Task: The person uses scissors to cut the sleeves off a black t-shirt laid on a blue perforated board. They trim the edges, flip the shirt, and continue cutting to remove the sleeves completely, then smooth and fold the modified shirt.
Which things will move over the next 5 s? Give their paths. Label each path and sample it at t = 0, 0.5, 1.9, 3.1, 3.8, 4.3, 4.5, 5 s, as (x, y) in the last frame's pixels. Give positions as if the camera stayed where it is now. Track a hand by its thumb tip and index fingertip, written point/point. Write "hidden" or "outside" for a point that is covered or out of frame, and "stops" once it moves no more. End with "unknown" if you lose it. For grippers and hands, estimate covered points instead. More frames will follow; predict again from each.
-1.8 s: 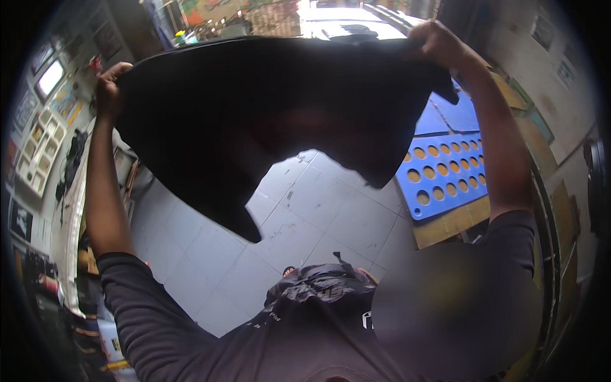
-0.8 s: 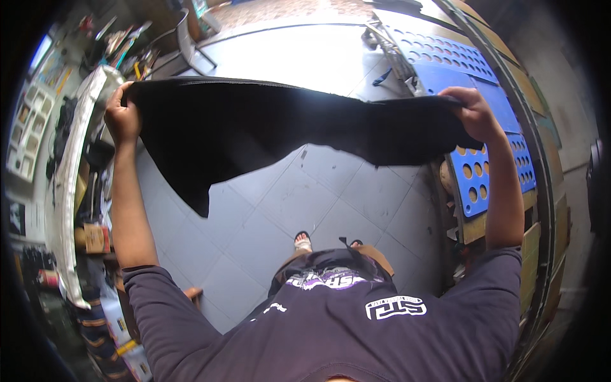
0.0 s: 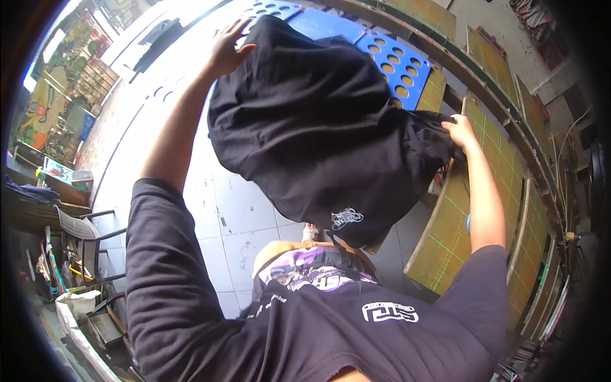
black printed t-shirt: (320, 129) (315, 134) (322, 141) (322, 141) (322, 141) (322, 141) (322, 141) (319, 144)
left hand: (257, 44)/(254, 18) (234, 103)/(210, 90) (303, 164)/(299, 129) (334, 236)/(338, 215) (347, 245)/(345, 221) (351, 248)/(345, 225) (351, 248)/(339, 222) (350, 233)/(348, 213)
right hand: (445, 125)/(451, 117) (378, 138)/(382, 117) (381, 147)/(376, 129) (393, 227)/(381, 210) (393, 222)/(378, 208) (396, 214)/(379, 207) (397, 213)/(381, 208) (399, 223)/(393, 221)

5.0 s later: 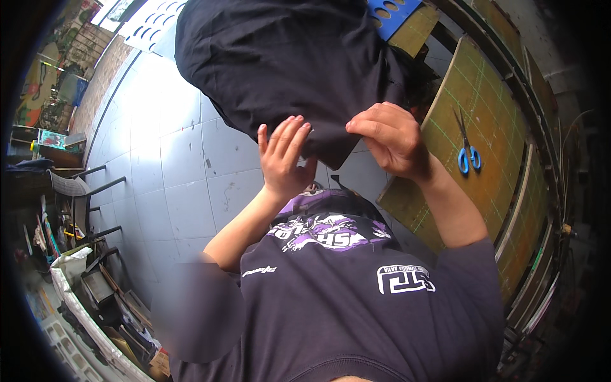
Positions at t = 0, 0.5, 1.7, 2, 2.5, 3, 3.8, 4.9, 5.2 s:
black printed t-shirt: (291, 67) (286, 56) (277, 45) (276, 38) (242, 6) (81, 149) (163, 276) (189, 191) (185, 167)
left hand: (312, 151)/(305, 122) (266, 109)/(275, 100) (203, 121)/(201, 115) (217, 145)/(196, 134) (41, 124)/(40, 116) unknown
right hand: (363, 131)/(354, 126) (351, 75)/(344, 66) (389, 82)/(385, 62) (415, 37)/(411, 27) unknown

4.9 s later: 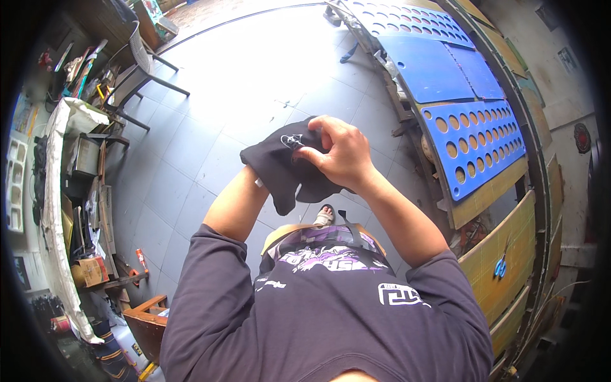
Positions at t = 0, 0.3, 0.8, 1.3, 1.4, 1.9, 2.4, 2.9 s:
black printed t-shirt: (286, 162) (306, 131) (312, 108) (325, 82) (337, 84) (363, 83) (332, 84) (295, 96)
left hand: (313, 135)/(326, 126) (327, 114)/(338, 112) (320, 84)/(331, 87) (316, 68)/(326, 70) (308, 85)/(315, 79) (360, 113)/(362, 103) (323, 53)/(339, 54) (263, 69)/(276, 68)
right hand: (298, 153)/(313, 131) (335, 128)/(340, 108) (361, 100)/(362, 96) (364, 120)/(363, 110) (390, 105)/(385, 99) (376, 52)/(374, 48) (343, 67)/(341, 59) (321, 58)/(311, 63)

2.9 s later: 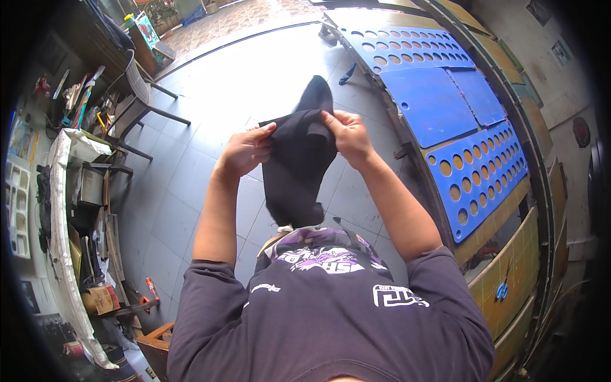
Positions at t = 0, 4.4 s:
black printed t-shirt: (299, 158) (231, 109)
left hand: (264, 128)/(277, 127) (203, 112)/(210, 106)

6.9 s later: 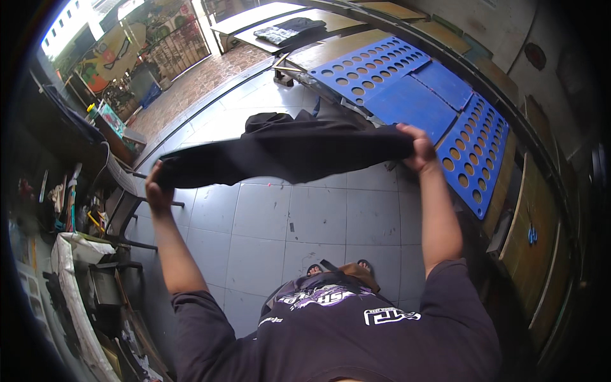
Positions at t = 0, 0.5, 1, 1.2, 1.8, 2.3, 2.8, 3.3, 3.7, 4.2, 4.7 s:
black printed t-shirt: (291, 153) (274, 167) (305, 172) (303, 180) (324, 178) (316, 156) (343, 98) (388, 64) (403, 117) (403, 126) (411, 95)
left hand: (153, 179)/(165, 162) (136, 154)/(140, 143) (168, 165)/(170, 160) (167, 157)/(173, 152) (148, 142)/(151, 134) (136, 136)/(130, 117) (143, 78)/(138, 70) (244, 6)/outside (346, 44)/(335, 34) (371, 63)/(367, 59) (360, 26)/(359, 22)
right hand: (403, 127)/(398, 127) (411, 86)/(412, 73) (444, 111)/(443, 107) (424, 166)/(427, 164) (484, 146)/(470, 138) (466, 138)/(468, 118) (531, 143)/(530, 137) (554, 139)/(559, 140) (489, 138)/(500, 131) (457, 113)/(468, 109) (481, 104)/(486, 105)

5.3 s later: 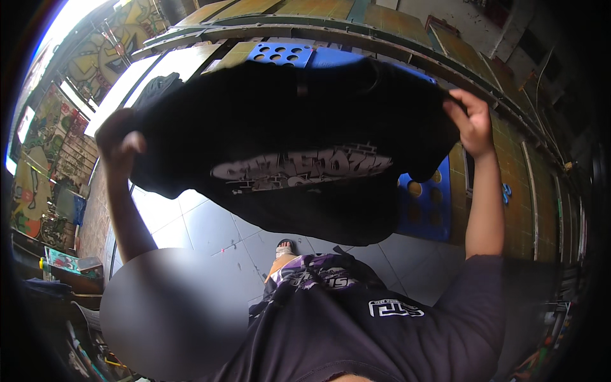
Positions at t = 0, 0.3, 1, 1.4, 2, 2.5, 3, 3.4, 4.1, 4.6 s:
black printed t-shirt: (301, 148) (306, 187) (335, 107) (336, 139) (331, 144) (328, 144) (332, 152) (332, 144) (336, 139) (337, 140)
left hand: (144, 127)/(135, 121) (117, 186)/(109, 177) outside (290, 58)/(279, 52) (275, 47)/(271, 45) (258, 76)/(245, 64) (236, 80)/(226, 84) (231, 69)/(223, 71) (264, 101)/(249, 87) (290, 170)/(266, 143)
right hand: (443, 110)/(441, 103) (454, 178)/(454, 169) (433, 26)/(445, 14) (404, 83)/(413, 75) (413, 72)/(415, 71) (421, 104)/(428, 92) (451, 120)/(458, 125) (463, 126)/(466, 130) (450, 120)/(457, 121) (446, 118)/(456, 117)

